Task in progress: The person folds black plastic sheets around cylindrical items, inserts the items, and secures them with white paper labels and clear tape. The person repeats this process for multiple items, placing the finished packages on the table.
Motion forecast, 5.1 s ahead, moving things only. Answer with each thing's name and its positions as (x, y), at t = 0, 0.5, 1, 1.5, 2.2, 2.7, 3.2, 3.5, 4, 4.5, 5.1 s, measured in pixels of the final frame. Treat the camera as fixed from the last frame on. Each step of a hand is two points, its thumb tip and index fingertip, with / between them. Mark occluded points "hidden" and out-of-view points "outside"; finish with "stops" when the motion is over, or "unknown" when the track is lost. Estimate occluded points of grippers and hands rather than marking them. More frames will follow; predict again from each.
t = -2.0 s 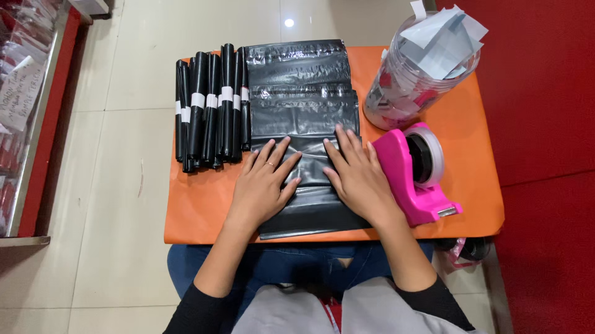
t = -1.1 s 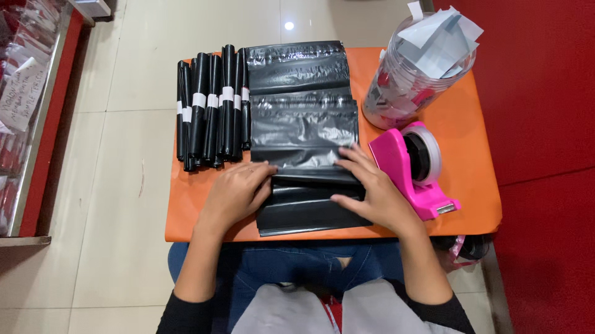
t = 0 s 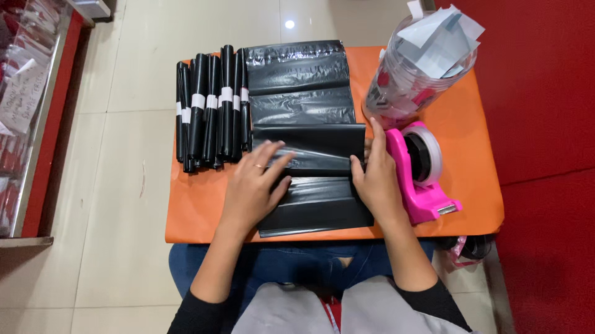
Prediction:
black plastic sheet: (309, 150) (303, 154) (303, 153) (302, 180) (307, 169) stops
left hand: (288, 177)/(294, 155) (284, 181)/(291, 171) (279, 176)/(286, 166) (262, 165)/(265, 123) (299, 189)/(300, 154) (284, 182)/(289, 182) (269, 177)/(278, 170) (275, 172)/(286, 161) (283, 193)/(288, 174) (284, 185)/(288, 181) (278, 191)/(269, 161)
right hand: (354, 159)/(373, 118) (318, 164)/(310, 141) (336, 170)/(326, 157) (347, 166)/(335, 127) (323, 208)/(313, 169) (339, 180)/(337, 181) (343, 185)/(340, 182) (347, 173)/(335, 153) (342, 173)/(338, 172) (341, 184)/(338, 181) (340, 194)/(336, 171)

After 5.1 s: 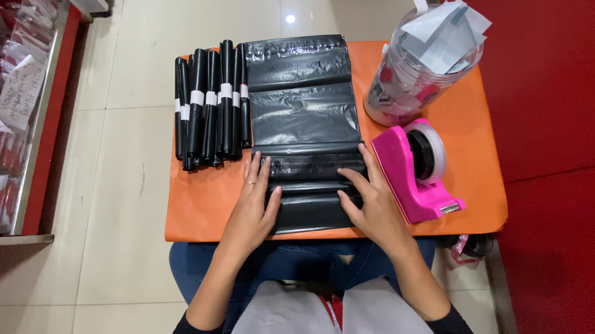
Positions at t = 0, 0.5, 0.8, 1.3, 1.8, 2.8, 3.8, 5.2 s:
left hand: (280, 190)/(270, 159) (286, 200)/(284, 184) (277, 188)/(280, 183) (274, 161)/(271, 148) (279, 177)/(282, 154) (267, 162)/(268, 156) (297, 175)/(295, 150) (295, 171)/(291, 171)
right hand: (342, 193)/(338, 170) (346, 194)/(346, 176) (348, 197)/(344, 178) (346, 165)/(347, 151) (345, 172)/(347, 163) (347, 162)/(346, 160) (305, 181)/(302, 151) (330, 174)/(329, 172)

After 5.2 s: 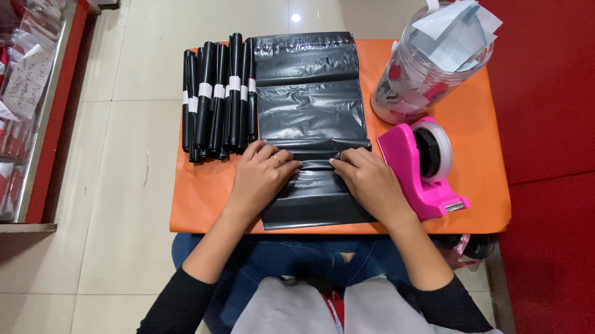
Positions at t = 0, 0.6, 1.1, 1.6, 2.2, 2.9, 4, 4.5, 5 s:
black plastic sheet: (315, 155) (315, 153) (315, 152) (315, 151) (314, 147) (311, 145) (313, 143) (307, 169) (316, 175)
left hand: (300, 166)/(296, 166) (295, 158)/(293, 160) (298, 161)/(297, 162) (300, 156)/(294, 156) (298, 148)/(295, 150) (293, 146)/(292, 148) (307, 148)/(294, 143) (295, 178)/(283, 172) (314, 190)/(302, 184)
right hand: (336, 169)/(334, 168) (344, 161)/(334, 164) (341, 159)/(335, 164) (336, 157)/(335, 159) (332, 157)/(336, 156) (333, 146)/(330, 147) (319, 148)/(333, 139) (313, 180)/(329, 167) (319, 187)/(336, 189)

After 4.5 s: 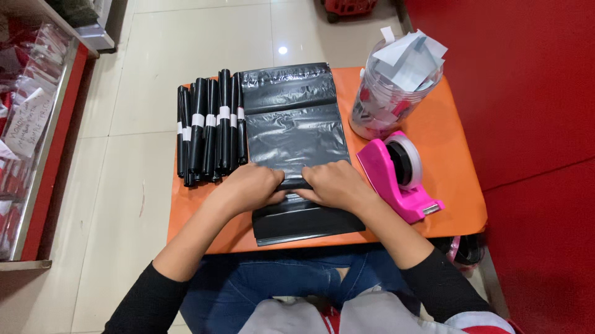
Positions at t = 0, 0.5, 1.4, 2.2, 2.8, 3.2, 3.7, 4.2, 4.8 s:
black plastic sheet: (294, 184) (301, 187) (330, 183) (355, 101) (429, 75) (415, 55) (383, 101) (302, 173) (298, 155)
white and red paper label strip: hidden hidden hidden (414, 68) (419, 52) (467, 67) (381, 136) (306, 190) (301, 177)
left hand: (283, 193)/(273, 188) (299, 200)/(289, 197) (315, 194)/(297, 202) (340, 126)/(324, 144) (413, 92)/(412, 83) (392, 78)/(384, 94) (357, 128)/(358, 146) (286, 186)/(285, 194) (286, 174)/(286, 182)
right hand: (300, 193)/(314, 181) (304, 198)/(320, 199) (363, 82)/(401, 88) (420, 80)/(421, 68) (435, 70)/(428, 59) (473, 71)/(476, 59) (390, 138)/(385, 139) (292, 191)/(293, 190) (300, 177)/(292, 177)

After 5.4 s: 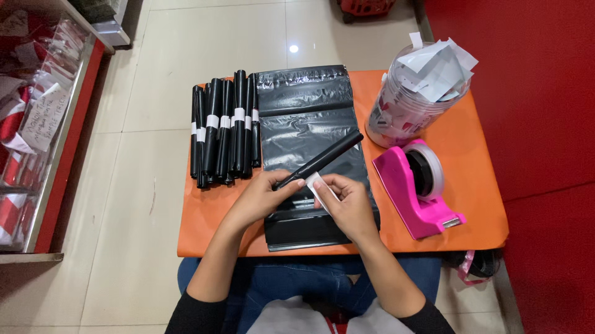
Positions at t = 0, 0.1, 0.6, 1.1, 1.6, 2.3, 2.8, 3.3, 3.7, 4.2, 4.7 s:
black plastic sheet: (317, 162) (319, 163) (324, 161) (323, 163) (337, 194) (324, 167) (327, 172) stops
left hand: (300, 183)/(299, 189) (300, 182)/(300, 188) (308, 182)/(309, 188) (308, 183)/(304, 195) (313, 207)/(315, 201) (307, 186)/(307, 177) (311, 189)/(309, 181) (310, 185)/(307, 178) (312, 188)/(311, 181) stops
right hand: (316, 184)/(308, 182) (315, 184)/(309, 181) (319, 178)/(313, 185) (315, 186)/(310, 193) (314, 193)/(303, 180) (325, 194)/(322, 202) (324, 195)/(322, 206) (322, 186)/(324, 205) (323, 189)/(325, 210) (324, 189)/(324, 209) (323, 185)/(323, 203)

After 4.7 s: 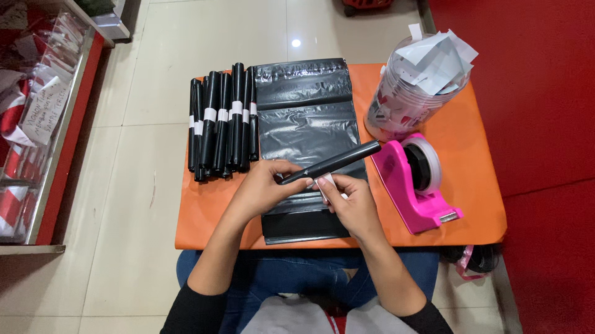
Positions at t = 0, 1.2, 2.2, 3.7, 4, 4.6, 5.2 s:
black plastic sheet: (326, 166) (335, 183) (315, 182) (317, 179) (322, 185) (375, 191) (374, 197)
white and red paper label strip: (325, 184) (318, 171) (310, 163) (310, 180) (315, 185) (362, 194) (361, 199)
left hand: (310, 183)/(309, 176) (310, 195)/(315, 183) (305, 188)/(307, 177) (300, 185)/(307, 181) (306, 188)/(313, 188) (361, 206)/(352, 192) (355, 210)/(349, 200)
right hand: (319, 178)/(319, 196) (323, 182)/(317, 159) (321, 170)/(306, 145) (319, 188)/(316, 192) (324, 193)/(325, 199) (453, 223)/(494, 193) (430, 206)/(426, 205)

